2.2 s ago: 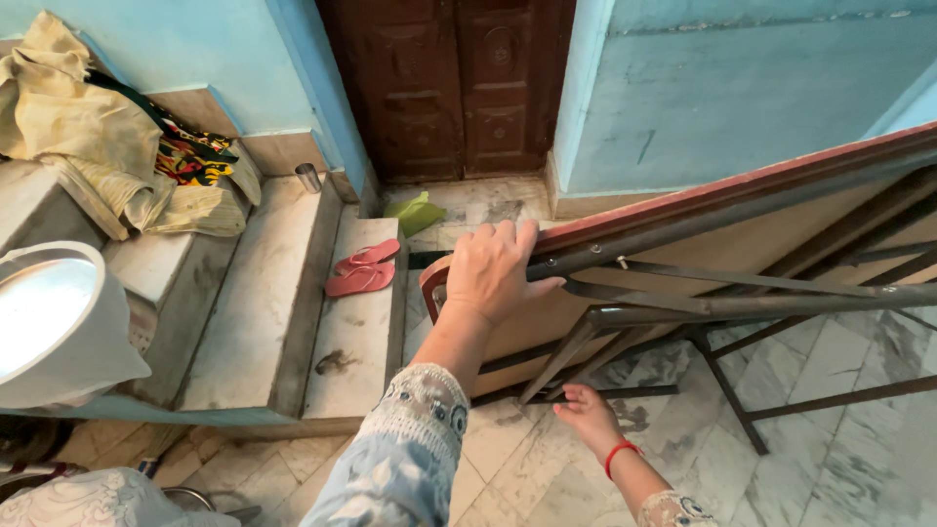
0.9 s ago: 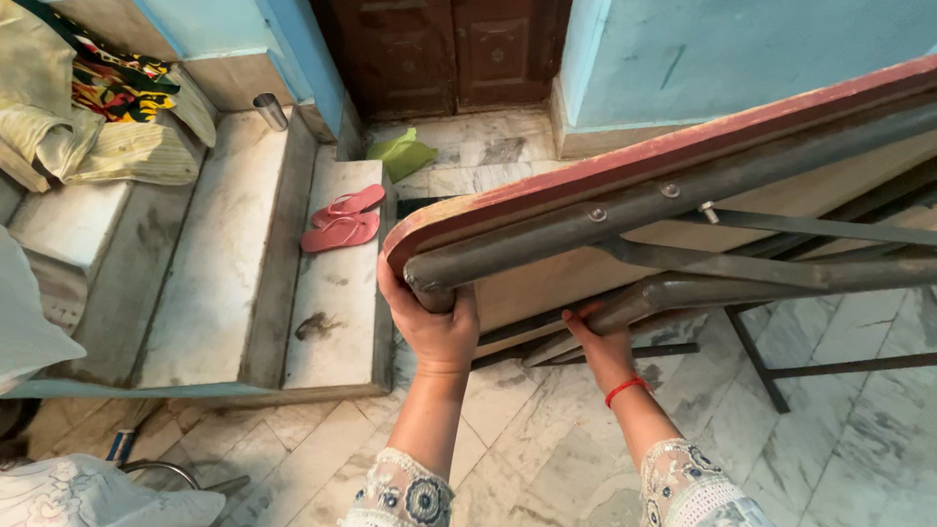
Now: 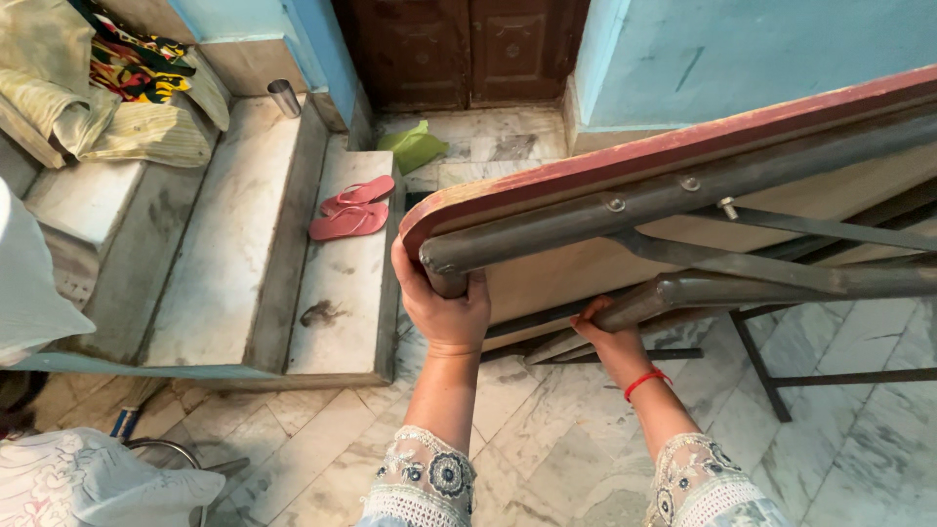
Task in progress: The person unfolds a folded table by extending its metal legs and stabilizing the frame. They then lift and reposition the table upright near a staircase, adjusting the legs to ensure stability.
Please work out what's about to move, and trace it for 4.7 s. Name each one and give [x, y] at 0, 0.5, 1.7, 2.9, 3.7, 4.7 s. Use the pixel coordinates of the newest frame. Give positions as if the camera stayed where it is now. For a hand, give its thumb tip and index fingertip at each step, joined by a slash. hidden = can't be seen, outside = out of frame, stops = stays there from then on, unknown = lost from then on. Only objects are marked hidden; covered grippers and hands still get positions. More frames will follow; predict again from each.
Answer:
folding wooden table with metal legs: [688, 242] [687, 243] [693, 249] [584, 260] [559, 295] [589, 295]
left hand: [479, 256]/[397, 235] [480, 257]/[401, 233] [490, 274]/[402, 243] [485, 321]/[432, 288] [504, 284]/[472, 268] [498, 279]/[467, 265]
right hand: [574, 319]/[587, 322] [579, 328]/[591, 328] [577, 383]/[593, 348] [543, 340]/[556, 321] [573, 314]/[577, 319] [553, 322]/[556, 322]

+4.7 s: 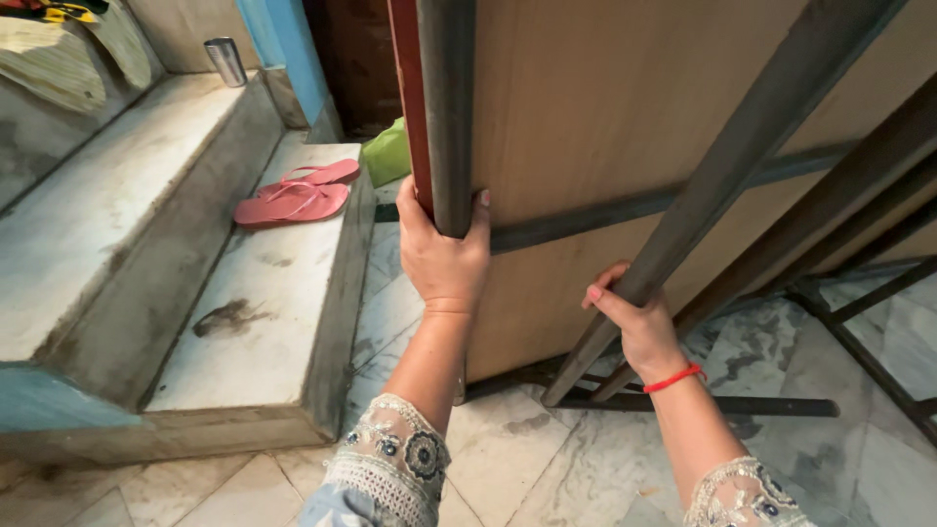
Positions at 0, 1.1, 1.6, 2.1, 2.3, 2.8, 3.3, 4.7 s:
left hand: [484, 194]/[416, 169] [485, 203]/[414, 182] [483, 204]/[415, 183] [483, 206]/[416, 185] [485, 206]/[418, 186] [488, 205]/[420, 185] [491, 205]/[418, 182] [498, 286]/[443, 258]
right hand: [596, 290]/[601, 290] [594, 290]/[607, 298] [593, 297]/[604, 301] [592, 302]/[604, 308] [594, 303]/[605, 308] [595, 305]/[608, 312] [591, 311]/[600, 306] [564, 350]/[574, 360]

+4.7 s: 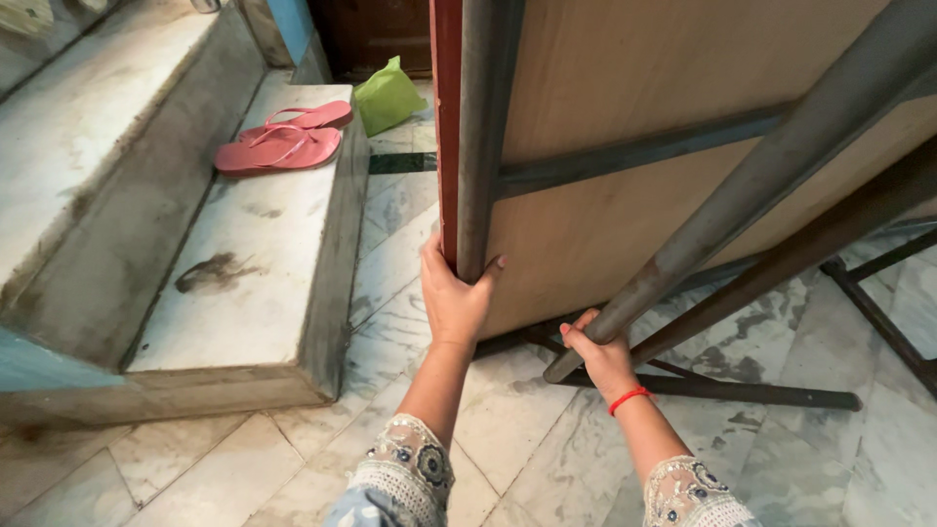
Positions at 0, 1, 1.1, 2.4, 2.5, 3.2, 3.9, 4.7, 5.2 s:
folding wooden table with metal legs: [681, 154] [680, 161] [681, 159] [691, 150] [688, 154] [710, 173] [704, 172] [709, 161] [720, 164]
left hand: [501, 260]/[446, 228] [498, 242]/[446, 218] [497, 241]/[445, 219] [498, 245]/[449, 227] [495, 252]/[446, 232] [510, 250]/[443, 199] [492, 199]/[439, 188] [498, 190]/[444, 179] [502, 195]/[451, 183]
right hand: [564, 328]/[575, 338] [568, 338]/[575, 345] [569, 339]/[575, 346] [554, 346]/[561, 355] [548, 349]/[556, 356] [571, 321]/[575, 315] [568, 331]/[578, 340] [568, 331]/[577, 344] [575, 318]/[583, 302]

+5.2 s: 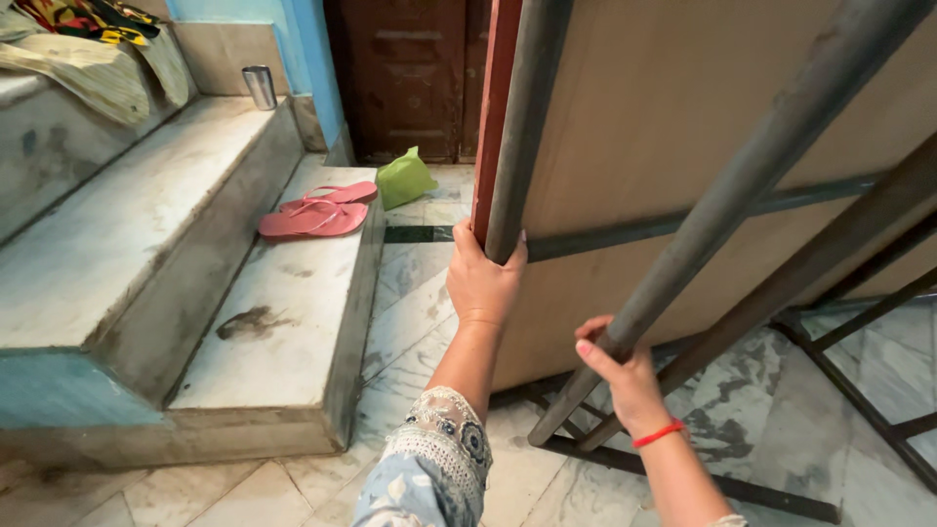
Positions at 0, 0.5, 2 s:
folding wooden table with metal legs: [706, 217] [720, 218] [742, 211]
right hand: [581, 346]/[588, 332] [610, 289]/[621, 299] [624, 277]/[623, 266]

